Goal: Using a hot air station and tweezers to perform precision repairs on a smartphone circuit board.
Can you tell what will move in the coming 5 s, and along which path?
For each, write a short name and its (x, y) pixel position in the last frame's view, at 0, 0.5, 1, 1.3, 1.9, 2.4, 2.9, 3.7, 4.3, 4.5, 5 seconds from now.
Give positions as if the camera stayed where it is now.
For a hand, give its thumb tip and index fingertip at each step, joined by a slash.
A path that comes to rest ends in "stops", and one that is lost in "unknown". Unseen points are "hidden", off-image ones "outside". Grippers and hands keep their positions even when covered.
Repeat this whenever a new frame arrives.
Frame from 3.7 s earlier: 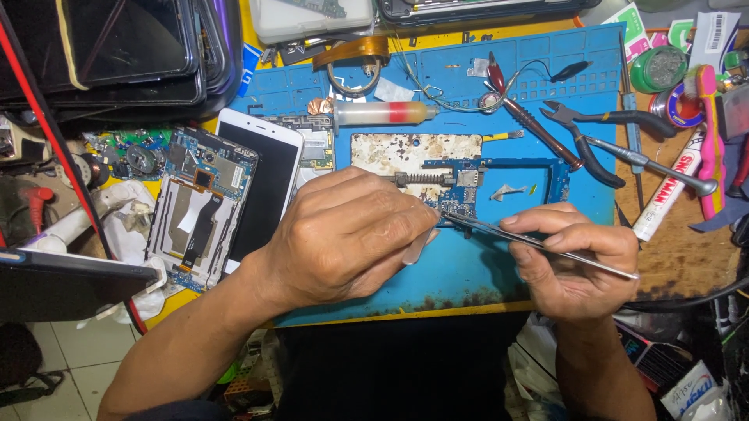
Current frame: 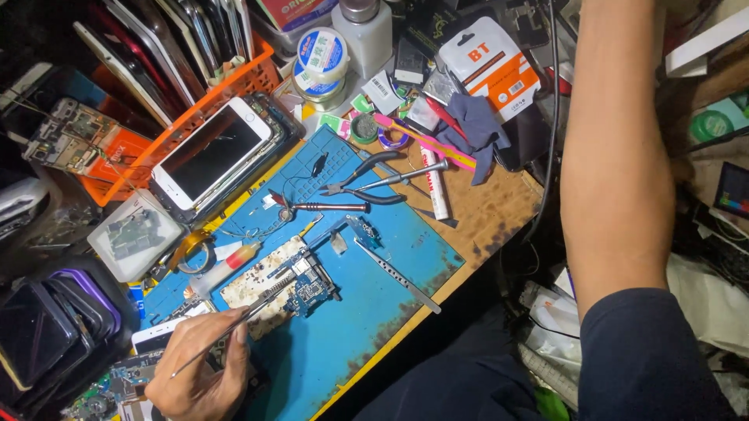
slim plain metal tweezers: (220, 337) (204, 345) (199, 329) (214, 328) (207, 327) (165, 332) (199, 260) (210, 258) (204, 262) (210, 260) (199, 263)
black hot air gun: hidden hidden (382, 278) (240, 352) (222, 332) (375, 213) (379, 180) stops
left hand: (245, 325)/(237, 313) (232, 326)/(224, 319) (220, 321)/(218, 315) (231, 329)/(226, 327) (218, 324)/(212, 324) (190, 320)/(184, 314) (212, 269)/(214, 261) (226, 262)/(225, 258) (220, 264)/(219, 258) (227, 263)/(223, 257) (213, 265)/(213, 257)

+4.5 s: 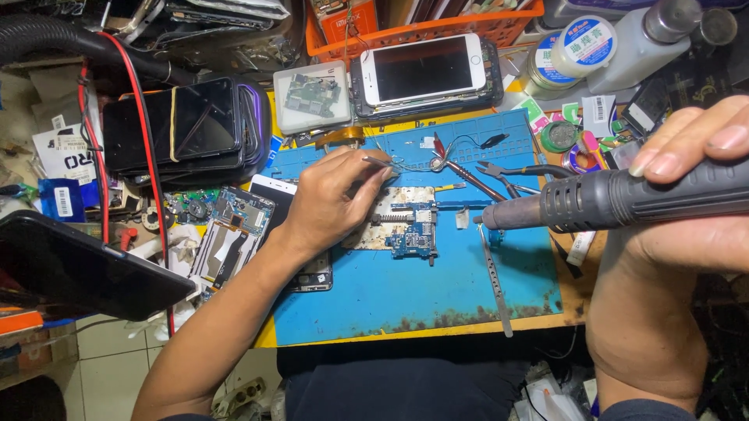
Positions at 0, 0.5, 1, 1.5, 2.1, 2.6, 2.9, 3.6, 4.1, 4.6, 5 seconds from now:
slim plain metal tweezers: (378, 161) (373, 158) (360, 214) (358, 222) (362, 224) (363, 226) (363, 227) (366, 229) stops
black hot air gun: (617, 199) (616, 199) (542, 258) (463, 237) (462, 237) (458, 237) (455, 236) (453, 237) stops
left hand: (389, 173)/(389, 166) (382, 168)/(385, 161) (367, 223)/(372, 217) (370, 235)/(371, 227) (372, 236)/(373, 228) (374, 237)/(373, 231) stops
right hand: outside/(713, 149) outside/(714, 150) (648, 338)/(591, 239) (477, 303)/(483, 222) (472, 298)/(471, 227) (469, 301)/(474, 229) (462, 298)/(471, 228) (465, 299)/(478, 226) (461, 295)/(470, 231) (472, 300)/(482, 222) (458, 298)/(478, 227)

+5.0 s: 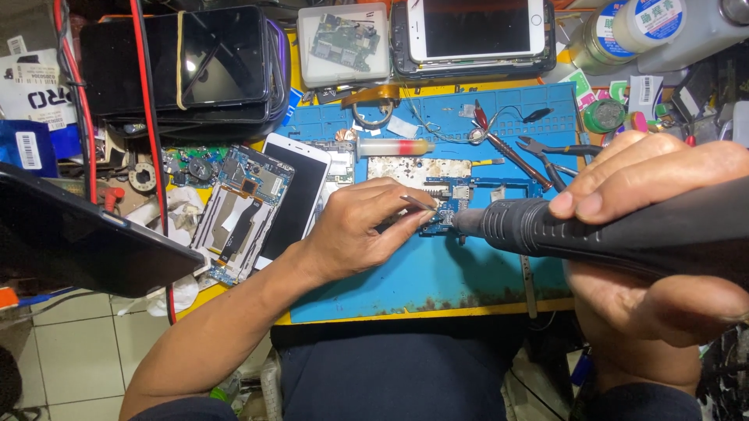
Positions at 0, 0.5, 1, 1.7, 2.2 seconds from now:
right hand: (716, 319)/(601, 215) (709, 321)/(599, 215) (689, 322)/(586, 219) (697, 321)/(585, 219) (696, 316)/(586, 217)

